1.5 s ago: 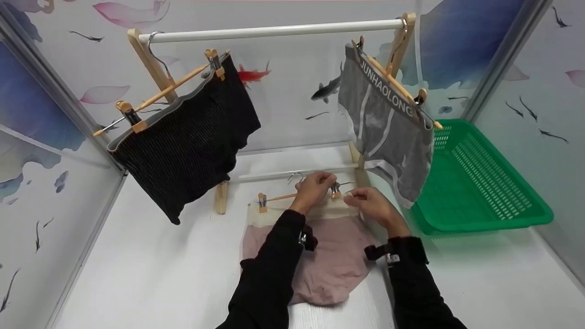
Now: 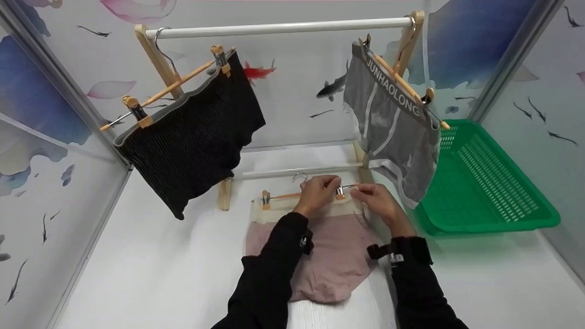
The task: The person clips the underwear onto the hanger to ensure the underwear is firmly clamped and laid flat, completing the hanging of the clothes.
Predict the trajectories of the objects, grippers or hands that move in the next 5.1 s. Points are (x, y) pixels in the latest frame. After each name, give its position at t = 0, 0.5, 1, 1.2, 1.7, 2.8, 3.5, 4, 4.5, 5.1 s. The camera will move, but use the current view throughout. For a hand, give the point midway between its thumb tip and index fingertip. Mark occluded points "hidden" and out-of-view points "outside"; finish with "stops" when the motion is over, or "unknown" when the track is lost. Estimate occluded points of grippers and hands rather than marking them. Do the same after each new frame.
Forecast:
wooden clip hanger: (300, 194) (299, 197) (302, 196) (303, 196) (301, 196) (303, 195) (304, 194) (303, 199) (300, 197) (298, 178)
pink underwear with cream waistband: (318, 250) (318, 250) (318, 250) (318, 250) (318, 250) (318, 250) (313, 249) (312, 251) (309, 251) (306, 232)
left hand: (344, 183) (339, 180) (326, 181) (315, 188) (301, 197) (301, 197) (302, 199) (301, 202) (299, 197) (300, 180)
right hand: (353, 193) (358, 185) (347, 189) (340, 195) (338, 199) (340, 201) (349, 197) (350, 197) (348, 194) (344, 183)

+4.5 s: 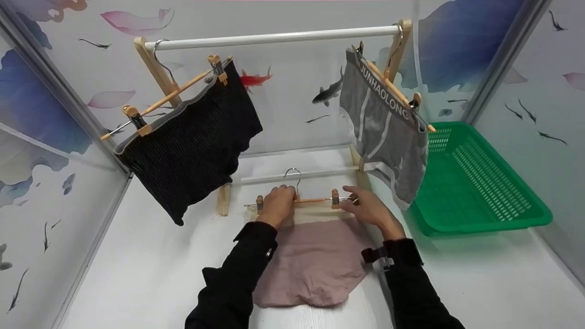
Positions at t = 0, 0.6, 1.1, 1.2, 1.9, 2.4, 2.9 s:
wooden clip hanger: (298, 201) (295, 182) (301, 167) (305, 162) (303, 123) (291, 85) hidden
pink underwear with cream waistband: (307, 254) (303, 234) (306, 219) (308, 216) (310, 176) (292, 157) hidden
left hand: (297, 201) (297, 184) (299, 162) (299, 155) (295, 114) (290, 80) unknown
right hand: (345, 197) (340, 186) (343, 179) (346, 177) (330, 148) (303, 111) unknown

